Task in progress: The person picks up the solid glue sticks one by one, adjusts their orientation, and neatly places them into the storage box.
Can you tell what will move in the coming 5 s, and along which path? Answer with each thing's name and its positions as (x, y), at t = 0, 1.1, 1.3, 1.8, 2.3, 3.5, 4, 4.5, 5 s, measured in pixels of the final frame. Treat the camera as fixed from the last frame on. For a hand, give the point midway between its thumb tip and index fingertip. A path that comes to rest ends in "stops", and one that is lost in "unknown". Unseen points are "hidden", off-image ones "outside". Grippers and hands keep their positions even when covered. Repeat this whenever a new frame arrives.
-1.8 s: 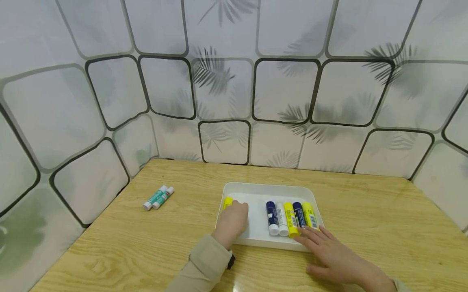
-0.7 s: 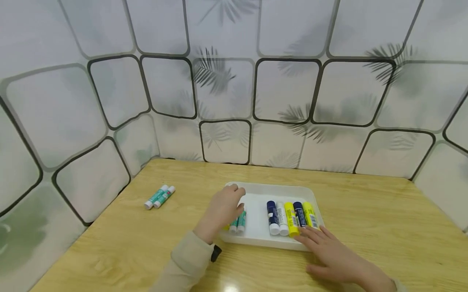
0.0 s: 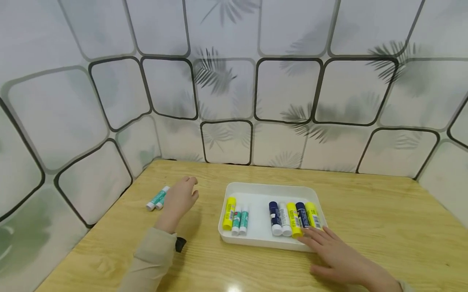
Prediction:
green and white glue stick: (162, 203) (162, 203) (168, 196) (168, 197) (169, 197) (171, 200) stops
green and white glue stick: (158, 198) (158, 198) (158, 198) (158, 198) (158, 198) (166, 198) stops
left hand: (198, 188) (158, 198) (158, 201) (159, 201) (160, 201) (165, 206) (166, 206) stops

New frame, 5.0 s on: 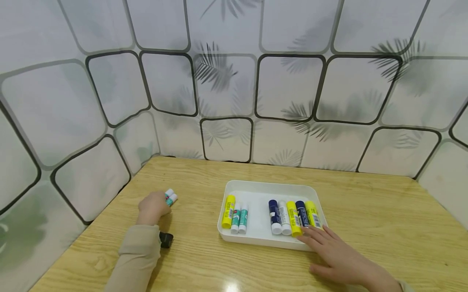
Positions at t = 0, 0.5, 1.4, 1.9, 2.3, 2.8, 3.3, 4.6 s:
green and white glue stick: (170, 202) (171, 201) (172, 201) (173, 199) (173, 198) (175, 195) (176, 197) (189, 180)
green and white glue stick: (167, 195) (169, 195) (172, 194) (176, 201) stops
left hand: (166, 207) (167, 207) (168, 204) (168, 203) (167, 202) (170, 201) (171, 203) (185, 184)

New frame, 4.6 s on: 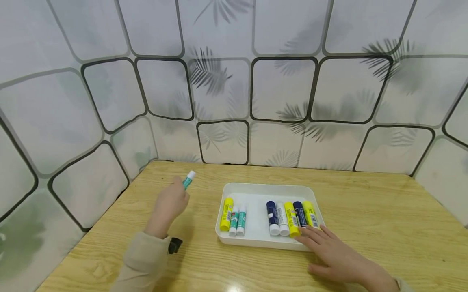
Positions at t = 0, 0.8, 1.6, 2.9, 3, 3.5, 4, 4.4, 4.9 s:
green and white glue stick: (186, 183) (209, 185) (235, 189) (256, 197) (255, 199) hidden hidden hidden hidden
left hand: (182, 187) (205, 189) (231, 195) (251, 207) (251, 208) (253, 212) (252, 215) (252, 216) (253, 219)

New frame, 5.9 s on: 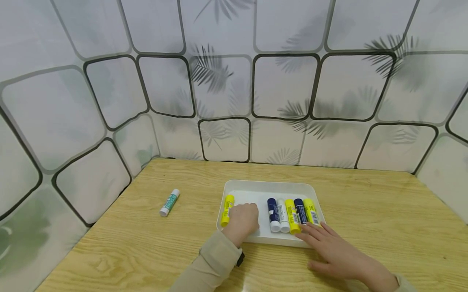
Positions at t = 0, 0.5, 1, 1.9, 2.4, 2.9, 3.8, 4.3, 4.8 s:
left hand: (254, 220) (260, 210) (255, 197) (217, 192) (195, 189) (176, 192) (170, 202) (170, 204) (174, 201)

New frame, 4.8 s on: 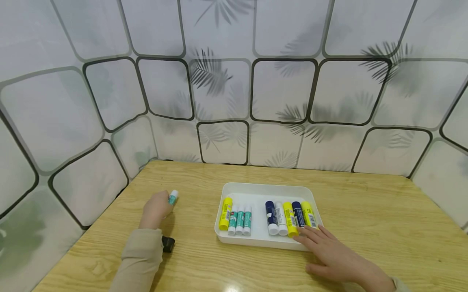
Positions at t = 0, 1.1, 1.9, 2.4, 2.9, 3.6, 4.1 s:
green and white glue stick: (171, 200) (190, 194) (212, 196) (223, 200) (234, 206) (256, 214) hidden
left hand: (172, 203) (190, 197) (210, 199) (220, 202) (231, 209) (252, 216) unknown

